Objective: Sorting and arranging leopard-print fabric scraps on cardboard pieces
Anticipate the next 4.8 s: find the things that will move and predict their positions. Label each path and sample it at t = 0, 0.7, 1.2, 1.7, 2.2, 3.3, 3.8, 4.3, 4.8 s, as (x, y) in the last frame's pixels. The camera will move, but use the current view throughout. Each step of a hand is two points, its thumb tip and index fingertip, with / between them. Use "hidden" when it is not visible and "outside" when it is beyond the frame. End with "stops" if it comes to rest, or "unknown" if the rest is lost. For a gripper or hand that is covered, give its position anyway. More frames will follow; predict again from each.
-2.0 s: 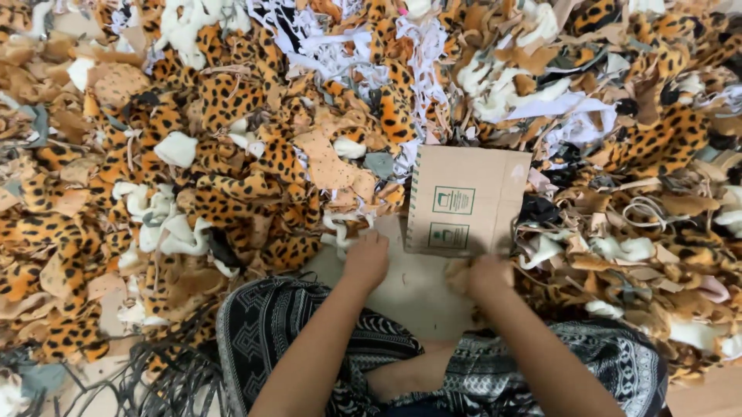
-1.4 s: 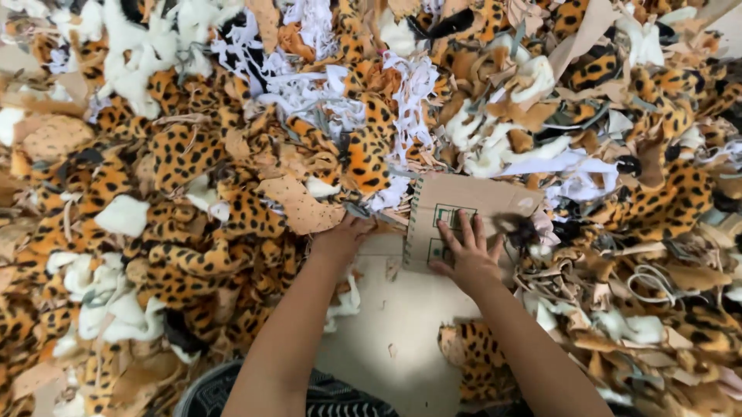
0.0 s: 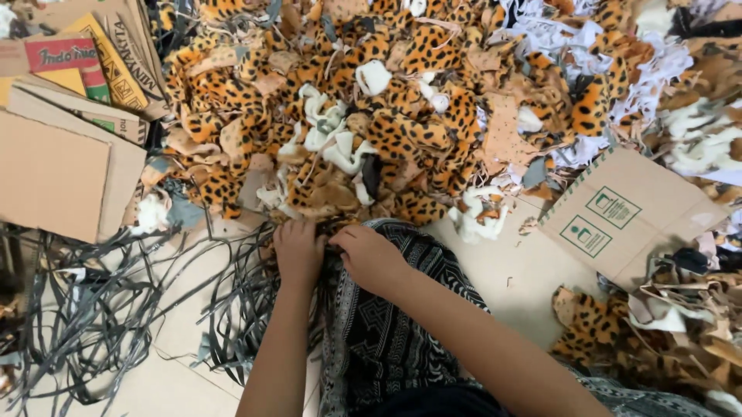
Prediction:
cardboard piece with green print: (626, 217) (626, 217) (626, 217) (626, 217) (626, 217) outside (541, 268) (533, 263) (536, 261)
long dark gray strap: (325, 241) (492, 181) (586, 230) (521, 239) (533, 267) (549, 246) (698, 319) stops
left hand: (319, 236)/(312, 222) (420, 212)/(426, 197) (455, 179)/(448, 189) (413, 178)/(403, 179) (486, 206)/(476, 200) (516, 243)/(517, 239) (478, 230)/(484, 228) (478, 220)/(482, 214) (501, 287)/(515, 229)
right hand: (344, 254)/(333, 241) (605, 156)/(598, 150) outside (665, 296)/(663, 305) (641, 287)/(654, 275) outside (603, 251)/(611, 235) (598, 290)/(600, 286) (537, 296)/(554, 263)

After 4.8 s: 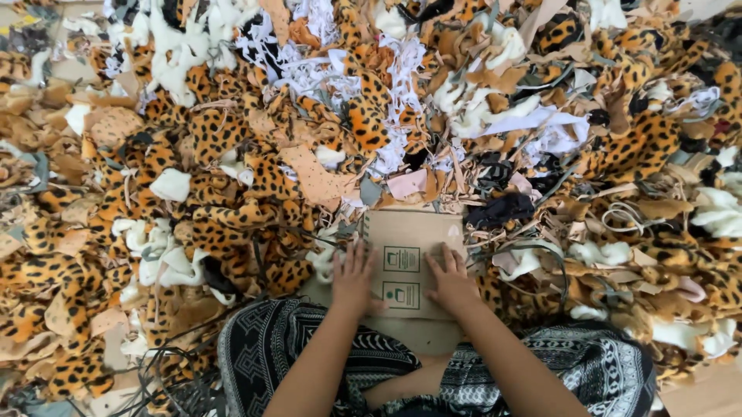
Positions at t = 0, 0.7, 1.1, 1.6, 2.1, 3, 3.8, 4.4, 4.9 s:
long dark gray strap: (328, 241) (328, 241) (328, 241) (474, 259) (330, 260) stops
notched leopard-print scrap with tan back: (369, 119) (369, 119) (369, 119) (369, 119) (369, 119) (366, 108) (420, 278) (416, 222) (405, 234)
left hand: (389, 308)/(376, 250) (359, 267)/(337, 251) (387, 270)/(373, 235) (397, 305)/(386, 256) (405, 311)/(399, 263) (397, 277)/(394, 263) (406, 279)/(384, 266) (388, 220)/(376, 217) (373, 234)/(363, 228)
right hand: (426, 296)/(427, 257) (435, 293)/(437, 260) (418, 293)/(413, 244) (483, 256)/(478, 249) (430, 287)/(423, 245) (386, 140)/(371, 126) (446, 277)/(453, 268) (445, 233)/(456, 226) (438, 232)/(442, 230)

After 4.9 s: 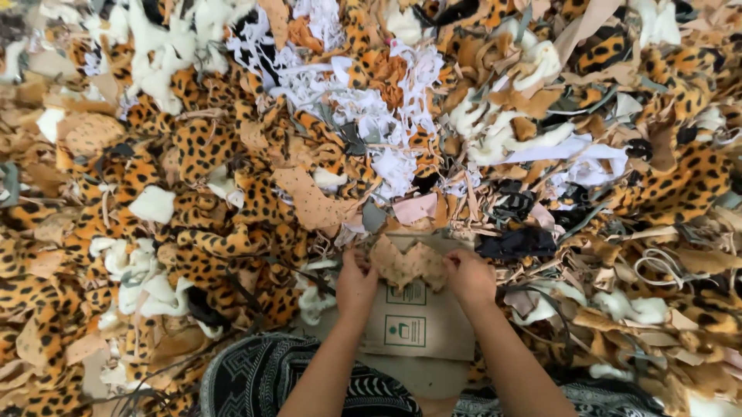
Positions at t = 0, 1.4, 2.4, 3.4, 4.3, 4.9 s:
squarish leopard-print scrap with tan back: hidden (391, 140) (400, 139) (433, 260) (401, 294) (396, 290)
left hand: (375, 264)/(364, 255) (313, 133)/(335, 110) (402, 194)/(408, 188) (427, 265)/(443, 255) (378, 310)/(375, 288) (384, 322)/(391, 291)
right hand: (445, 257)/(449, 254) (545, 130)/(556, 100) (402, 147)/(409, 142) (468, 286)/(469, 270) (424, 317)/(424, 293) (419, 315)/(406, 292)

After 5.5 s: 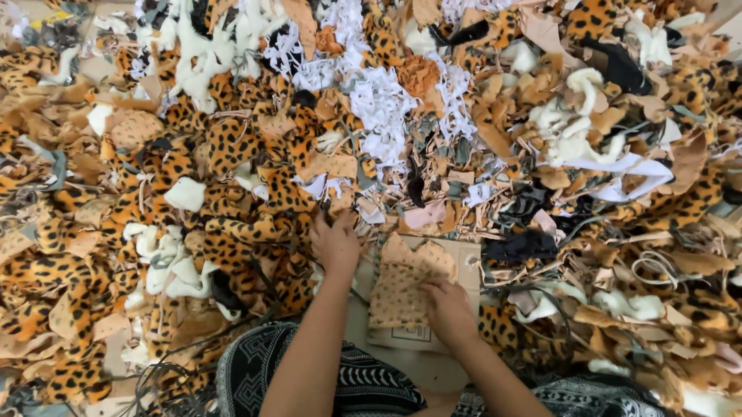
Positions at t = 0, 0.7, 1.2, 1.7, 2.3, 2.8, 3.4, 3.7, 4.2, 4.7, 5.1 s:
oblong leopard-print scrap with tan back: (340, 202) (430, 249) (428, 327) (425, 329) (419, 327) stops
L-shaped leopard-print scrap with tan back: (329, 167) (329, 167) (329, 167) (329, 167) (329, 167) (329, 167) (318, 150) (394, 184) (465, 288) (448, 290) (442, 280)
left hand: (347, 226)/(352, 216) (405, 272)/(408, 255) (393, 313)/(394, 304) (386, 316)/(386, 315) (397, 322)/(398, 317) (395, 267)/(394, 269) (322, 160)/(318, 147) (377, 197)/(371, 192) (461, 306)/(454, 280) (425, 288)/(415, 277) (429, 260)/(431, 256)
right hand: (428, 297)/(419, 286) (438, 233)/(447, 240) (462, 327)/(469, 323) (456, 325)/(460, 310) (437, 337)/(439, 319) (416, 301)/(418, 289) (353, 172)/(338, 177) (421, 192)/(427, 194) (470, 311)/(465, 290) (463, 288)/(467, 285) (462, 295)/(472, 288)

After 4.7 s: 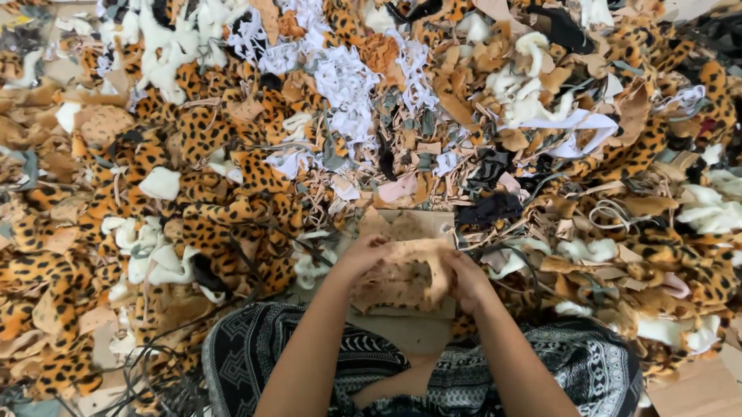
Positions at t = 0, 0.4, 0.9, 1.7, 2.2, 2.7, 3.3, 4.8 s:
L-shaped leopard-print scrap with tan back: (427, 257) (421, 249) (416, 242) (428, 242) (428, 233) (427, 234) (417, 226) (420, 228)
left hand: (400, 252)/(392, 245) (404, 228)/(407, 225) (413, 239)/(425, 236) (404, 231)/(410, 224) (390, 216)/(387, 210) (385, 219)/(387, 210) (386, 234)/(387, 226) (409, 255)/(402, 226)
right hand: (438, 251)/(444, 251) (439, 260)/(449, 254) (427, 250)/(438, 244) (443, 249)/(445, 241) (456, 247)/(459, 241) (443, 265)/(452, 270) (425, 261)/(418, 234) (429, 228)/(429, 226)

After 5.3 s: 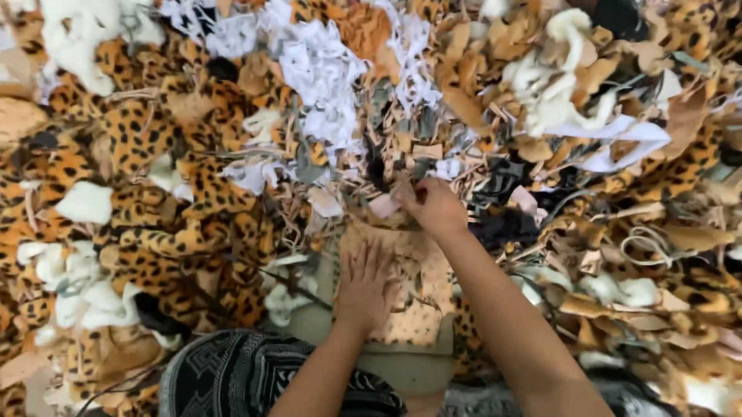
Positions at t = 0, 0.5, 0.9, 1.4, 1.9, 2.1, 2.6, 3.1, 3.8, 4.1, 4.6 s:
small pink fabric scrap: (388, 203) (419, 168) (454, 233) (419, 314) (414, 287) (416, 286) (376, 246) (333, 203) stops
curved leopard-print scrap with tan back: hidden hidden hidden hidden hidden hidden hidden (240, 216) (334, 252) (422, 317) (397, 318)
left hand: (400, 281)/(391, 246) (403, 288)/(393, 252) (403, 287)/(395, 253) (429, 326)/(420, 298) (407, 305)/(399, 292) (409, 307)/(404, 299) (281, 219)/(276, 204) (228, 230)/(220, 204) (315, 273)/(317, 241) (414, 333)/(405, 322) (379, 317)/(368, 292)
right hand: (405, 195)/(416, 190) (423, 176)/(429, 176) (462, 250)/(465, 232) (432, 318)/(418, 302) (433, 287)/(428, 271) (429, 280)/(425, 272) (306, 212)/(299, 193) (235, 202)/(252, 193) (376, 222)/(378, 215) (435, 318)/(449, 248) (437, 315)/(432, 304)

